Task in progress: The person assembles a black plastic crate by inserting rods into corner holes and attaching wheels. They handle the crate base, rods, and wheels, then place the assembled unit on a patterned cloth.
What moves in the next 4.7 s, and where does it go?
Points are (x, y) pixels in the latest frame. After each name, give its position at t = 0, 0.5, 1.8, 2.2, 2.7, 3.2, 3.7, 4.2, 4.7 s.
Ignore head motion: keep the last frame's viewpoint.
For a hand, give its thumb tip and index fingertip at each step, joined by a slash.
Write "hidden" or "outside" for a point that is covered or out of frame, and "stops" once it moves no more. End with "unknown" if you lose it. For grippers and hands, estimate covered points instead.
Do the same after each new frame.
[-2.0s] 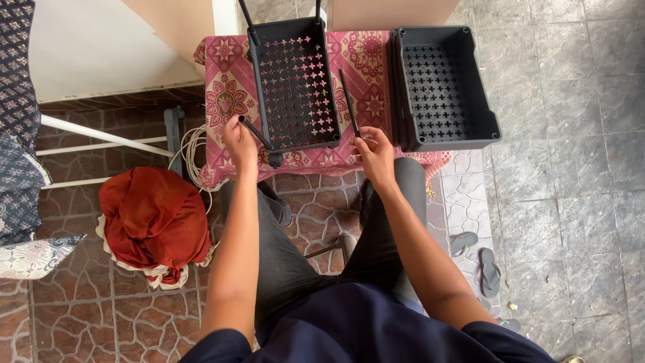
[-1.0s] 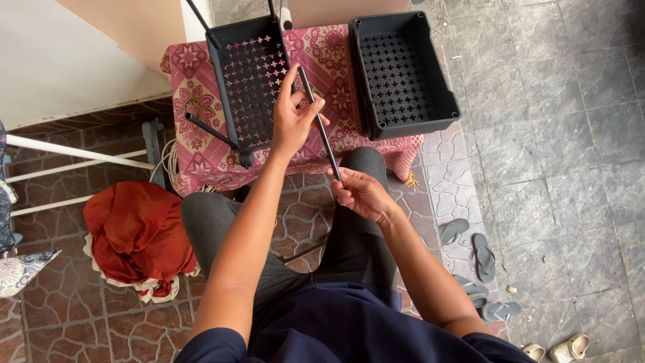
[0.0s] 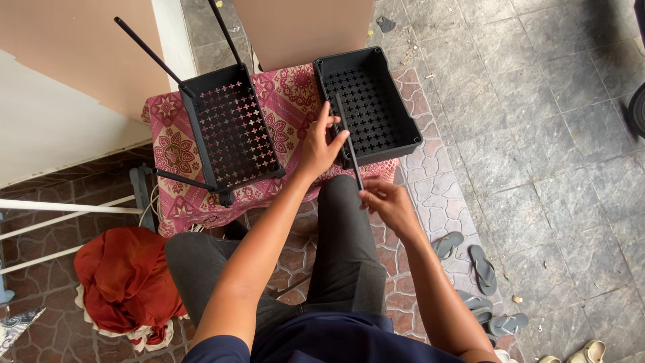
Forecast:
black wheeled crate base: (232, 129) (232, 129) (232, 129) (232, 129) (240, 121) (248, 119) (250, 116) stops
black rod: (349, 143) (343, 103) (330, 101) hidden hidden hidden hidden hidden hidden
black rod: (184, 179) (184, 179) (184, 179) (184, 179) (184, 179) (184, 179) (190, 170) (181, 170) (189, 166)
left hand: (345, 133)/(326, 103) (349, 135)/(338, 119) (338, 138)/(330, 122) (252, 199)/(245, 200) (232, 182)/(223, 173) (240, 179)/(234, 171) stops
right hand: (361, 193)/(360, 186) (362, 132)/(368, 128) (349, 120)/(348, 117) (300, 156)/(296, 144) (276, 177)/(269, 166) (280, 174)/(278, 166) (222, 180)/(224, 162) (203, 162)/(206, 162) (196, 149)/(214, 163)

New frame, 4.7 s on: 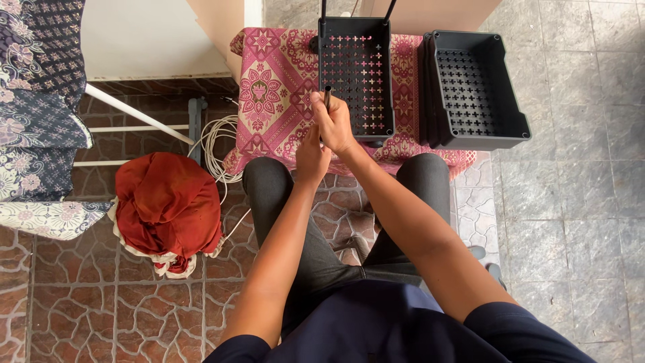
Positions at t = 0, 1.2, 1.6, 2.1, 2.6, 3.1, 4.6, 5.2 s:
right hand: (312, 94)/(320, 114) (320, 104)/(329, 101) (325, 102)/(324, 108) (321, 96)/(326, 117) (321, 97)/(326, 120) (325, 116)/(329, 112) (323, 112)/(325, 121) (321, 108)/(327, 121)

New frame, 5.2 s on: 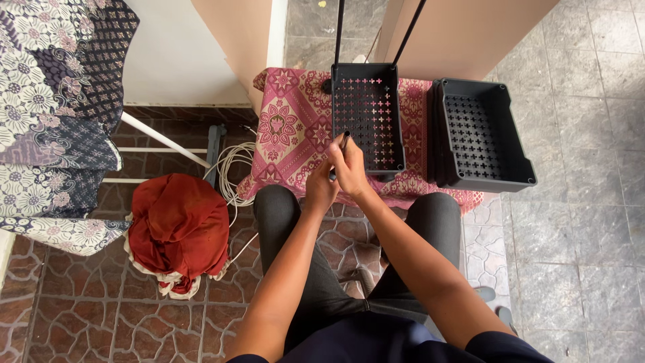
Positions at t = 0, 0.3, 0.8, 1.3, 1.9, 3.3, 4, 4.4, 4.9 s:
right hand: (333, 144)/(337, 155) (335, 148)/(341, 143) (338, 149)/(340, 144) (337, 134)/(339, 153) (333, 144)/(348, 148) (337, 147)/(341, 139) (337, 150)/(344, 140) (338, 152)/(343, 140) (338, 155)/(342, 146)

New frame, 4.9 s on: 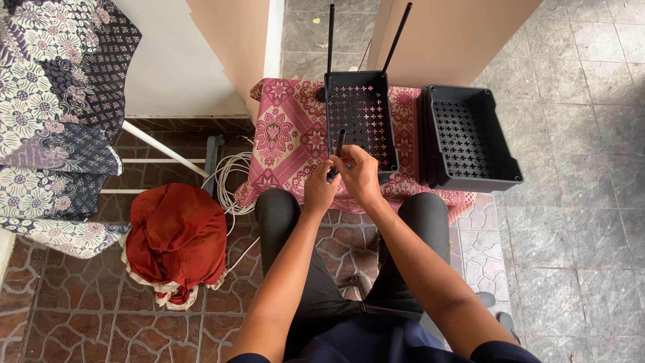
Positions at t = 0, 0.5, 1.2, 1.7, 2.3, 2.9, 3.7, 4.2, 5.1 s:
black wheeled crate base: (361, 121) (361, 121) (362, 122) (362, 122) (362, 122) (362, 122) (346, 126) (344, 130) (327, 121)
black rod: (338, 151) (345, 137) (370, 153) (461, 138) (438, 130) (443, 129) stops
left hand: (340, 173)/(332, 163) (342, 173)/(335, 159) (374, 145)/(354, 109) (446, 167)/(447, 140) (444, 171)/(438, 148) (411, 173)/(410, 156) (350, 175)/(350, 169) (356, 182)/(356, 169) (285, 147)/(285, 130)
right hand: (333, 158)/(337, 150) (341, 152)/(344, 132) (389, 208)/(388, 191) (463, 191)/(468, 184) (449, 163)/(447, 156) (456, 153)/(455, 150) (364, 182)/(368, 171) (379, 178)/(377, 171) (380, 146)/(383, 146)

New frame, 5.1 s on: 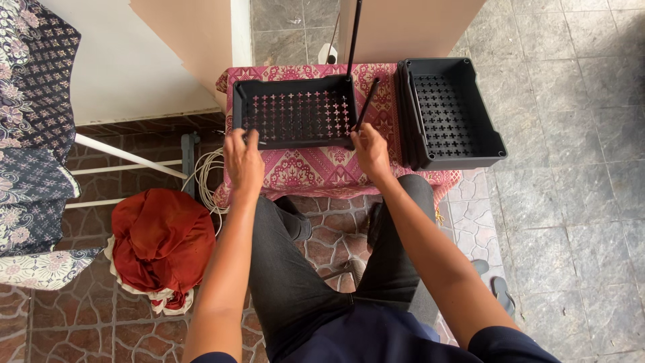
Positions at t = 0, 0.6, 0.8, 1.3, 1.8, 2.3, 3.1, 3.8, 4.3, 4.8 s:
black wheeled crate base: (295, 113) (295, 116) (300, 110) (323, 115) (322, 110) stops
black rod: (355, 38) (355, 38) (355, 38) (355, 38) (355, 38) (355, 38) (374, 142) (373, 144) (375, 145) (379, 144)
left hand: (255, 146)/(252, 128) (325, 155)/(291, 149) (320, 153)/(287, 140) (304, 153)/(296, 133) (280, 139)/(286, 128) (280, 138)/(290, 129) (358, 162)/(356, 154) (353, 163)/(353, 165) (360, 166)/(356, 153) (361, 166)/(356, 153)
right hand: (353, 133)/(357, 132) (344, 164)/(345, 154) (359, 145)/(376, 130) (355, 148)/(364, 132) (345, 162)/(357, 134) (346, 165)/(358, 139) (360, 144)/(359, 137) (352, 132)/(360, 143) (360, 145)/(365, 142) (358, 148)/(369, 147)

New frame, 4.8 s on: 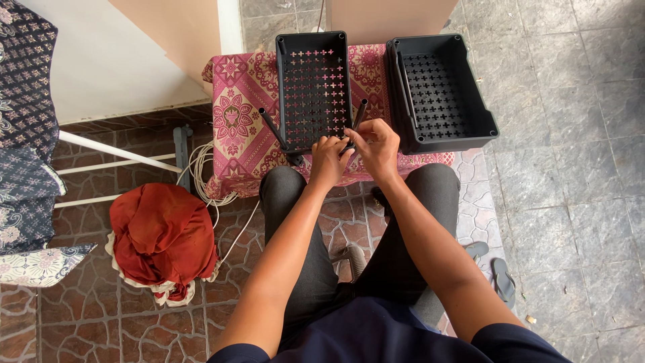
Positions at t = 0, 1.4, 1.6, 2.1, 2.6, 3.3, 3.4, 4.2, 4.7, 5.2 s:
black rod: (358, 120) (341, 127) (342, 135) (349, 168) (352, 157) (322, 160) (319, 179) (419, 131) (438, 88) (422, 84)
left hand: (353, 151)/(348, 137) (332, 93)/(315, 52) (333, 97)/(318, 57) (353, 179)/(342, 151) (350, 200)/(354, 196) (320, 185)/(309, 163) (322, 177)/(301, 149) (401, 135)/(396, 108) (423, 139)/(416, 114) (423, 140)/(417, 112)
right hand: (348, 131)/(359, 130) (367, 174)/(350, 167) (364, 189)/(350, 178) (362, 169)/(362, 161) (348, 126)/(356, 86) (333, 186)/(329, 168) (336, 200)/(330, 181) (409, 176)/(411, 165) (437, 121)/(444, 115) (419, 125)/(420, 120)

